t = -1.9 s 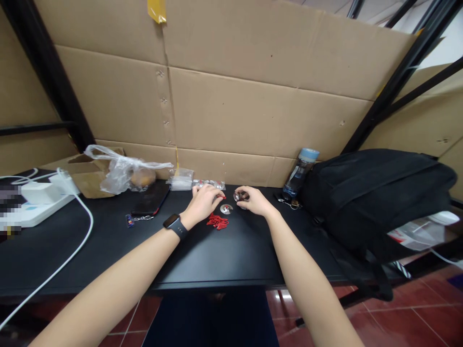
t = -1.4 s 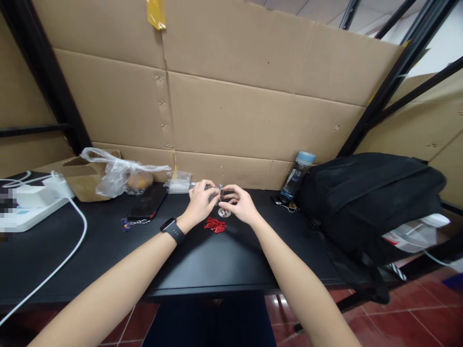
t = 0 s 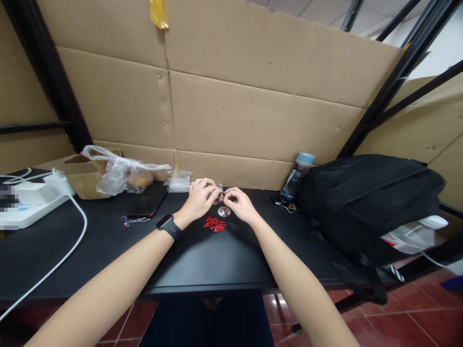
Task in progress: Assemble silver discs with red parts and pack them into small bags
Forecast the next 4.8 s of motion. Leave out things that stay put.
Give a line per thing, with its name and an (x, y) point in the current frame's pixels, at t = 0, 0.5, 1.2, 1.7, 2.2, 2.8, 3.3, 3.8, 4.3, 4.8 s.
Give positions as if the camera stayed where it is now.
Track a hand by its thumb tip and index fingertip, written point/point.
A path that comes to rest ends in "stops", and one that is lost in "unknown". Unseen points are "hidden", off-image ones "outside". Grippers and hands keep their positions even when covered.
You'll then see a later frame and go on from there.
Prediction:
silver disc: (224, 211) (224, 211) (222, 211) (223, 212) (224, 212) (224, 212) (222, 202) (224, 195) (222, 194) (227, 193)
silver disc: (221, 197) (219, 202) (210, 209) (207, 211) (206, 211) (206, 211) (213, 197) (219, 194) (218, 194) (224, 193)
left hand: (220, 193)/(221, 195) (221, 206)/(221, 205) (209, 205)/(209, 207) (204, 206)/(203, 210) (203, 205)/(203, 210) (203, 206)/(204, 208) (210, 195)/(211, 198) (219, 193)/(218, 196) (218, 194)/(218, 196) (218, 199)/(217, 193)
right hand: (224, 200)/(225, 202) (223, 202)/(223, 203) (224, 212)/(223, 211) (227, 210)/(225, 211) (227, 209)/(226, 210) (229, 208)/(227, 209) (226, 200)/(225, 203) (224, 192)/(225, 194) (222, 196)/(222, 187) (224, 201)/(226, 188)

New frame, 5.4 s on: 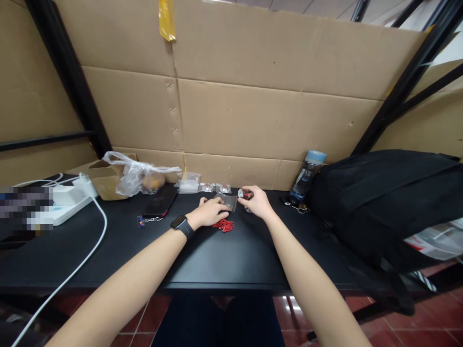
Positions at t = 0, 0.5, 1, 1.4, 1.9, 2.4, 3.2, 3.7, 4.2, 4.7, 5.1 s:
silver disc: (247, 195) (243, 203) (238, 208) (235, 210) (231, 207) hidden hidden hidden hidden hidden hidden
silver disc: (242, 194) (238, 203) (236, 208) (232, 210) (228, 207) hidden hidden hidden hidden hidden hidden
left hand: (228, 213)/(232, 211) (227, 216)/(233, 214) (228, 218)/(231, 219) (229, 218)/(231, 221) (228, 219)/(229, 222) (227, 218)/(226, 222) (219, 203)/(219, 205) (216, 203)/(220, 194) (213, 208)/(222, 205) (219, 201)/(220, 204) (220, 202)/(220, 205)
right hand: (239, 200)/(241, 191) (238, 210)/(237, 204) (233, 216)/(234, 210) (236, 215)/(234, 212) (234, 210)/(236, 205) (230, 204)/(232, 197) (235, 205)/(234, 205) (236, 204)/(235, 196) (234, 210)/(228, 205) (231, 201)/(230, 201) (231, 201)/(231, 199)

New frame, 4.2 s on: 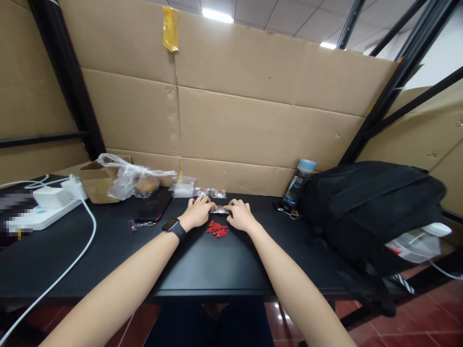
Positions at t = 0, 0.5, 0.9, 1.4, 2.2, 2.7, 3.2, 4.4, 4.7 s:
small clear plastic bag: (221, 209) (221, 207) (221, 209) (222, 204) (229, 195) stops
right hand: (228, 215)/(223, 209) (226, 206)/(224, 206) (226, 206)/(225, 204) (225, 210)/(226, 205) (236, 196)/(234, 192) (242, 199)/(241, 193) (241, 206)/(239, 201) (244, 217)/(241, 208) (245, 218)/(241, 210)

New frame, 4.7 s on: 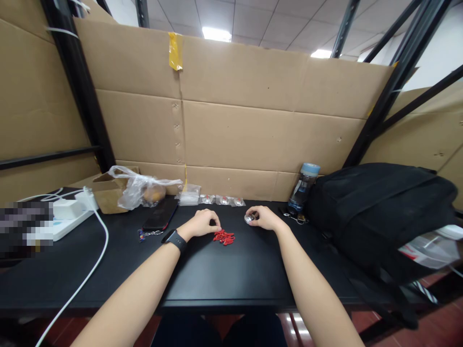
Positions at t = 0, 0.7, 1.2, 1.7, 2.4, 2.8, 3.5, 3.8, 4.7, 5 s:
silver disc: (249, 219) (249, 217) (248, 216) (240, 211) (227, 207) (226, 207) (226, 207) (226, 208) (225, 214) (225, 219)
small red part: hidden (219, 229) (215, 224) (221, 212) (224, 208) (224, 208) (223, 209) (225, 208) (226, 214) (226, 219)
left hand: (220, 228)/(219, 229) (218, 226)/(217, 227) (213, 223)/(212, 225) (220, 213)/(220, 213) (223, 208)/(223, 211) (224, 209)/(225, 211) (224, 210)/(225, 212) (223, 209)/(223, 211) (228, 221)/(229, 209) (226, 223)/(227, 215)
right hand: (251, 224)/(246, 216) (250, 224)/(246, 215) (249, 223)/(246, 215) (241, 220)/(238, 209) (227, 219)/(229, 201) (226, 220)/(228, 201) (225, 220)/(229, 205) (228, 214)/(229, 214) (229, 215)/(230, 217) (230, 216)/(229, 219)

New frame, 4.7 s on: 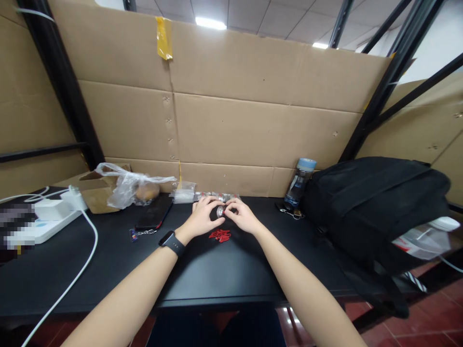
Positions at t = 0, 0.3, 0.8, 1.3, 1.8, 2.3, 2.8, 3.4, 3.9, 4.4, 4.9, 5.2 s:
silver disc: (221, 211) (221, 216) (229, 217) stops
silver disc: hidden hidden hidden hidden (245, 214) (244, 210) (222, 206) (220, 206) (220, 206) (221, 206) (222, 209) (221, 210)
small red part: hidden hidden (209, 221) (214, 224) (216, 223) (219, 212) (219, 208) (218, 208) (219, 208) (219, 208) (222, 209) (219, 213)
left hand: (223, 218)/(224, 206) (222, 220)/(223, 212) (208, 213)/(211, 215) (213, 225)/(212, 222) (215, 222)/(214, 223) (218, 211)/(217, 213) (219, 208)/(218, 210) (218, 209)/(218, 210) (218, 209)/(219, 210) (218, 209)/(218, 210) (220, 209)/(221, 210) (224, 213)/(224, 203)
right hand: (225, 212)/(225, 214) (226, 213)/(225, 216) (231, 212)/(231, 215) (231, 214)/(232, 214) (247, 221)/(242, 212) (244, 218)/(242, 209) (221, 217)/(223, 203) (219, 218)/(223, 204) (219, 218)/(224, 205) (221, 212)/(224, 209) (224, 210)/(224, 215) (223, 212)/(224, 216)

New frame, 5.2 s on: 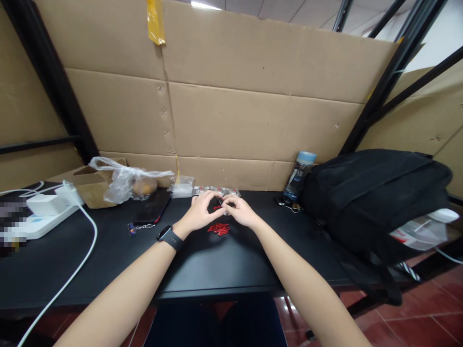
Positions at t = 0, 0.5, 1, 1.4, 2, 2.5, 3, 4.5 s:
silver disc: (226, 212) (226, 212) (225, 210) (225, 211) (226, 211) (226, 211) (226, 210) (224, 199)
small clear plastic bag: hidden hidden hidden hidden (181, 189) (214, 199) hidden hidden
left hand: (222, 207)/(222, 198) (220, 213)/(222, 205) (215, 205)/(217, 206) (210, 204)/(211, 205) (179, 194)/(179, 195) (211, 199)/(215, 200) (211, 207)/(216, 208) (212, 197)/(212, 199)
right hand: (222, 206)/(223, 210) (225, 205)/(224, 207) (224, 210)/(223, 207) (227, 209)/(225, 203) (229, 209)/(227, 203) (230, 210)/(228, 204) (228, 213)/(223, 210) (228, 199)/(227, 202)

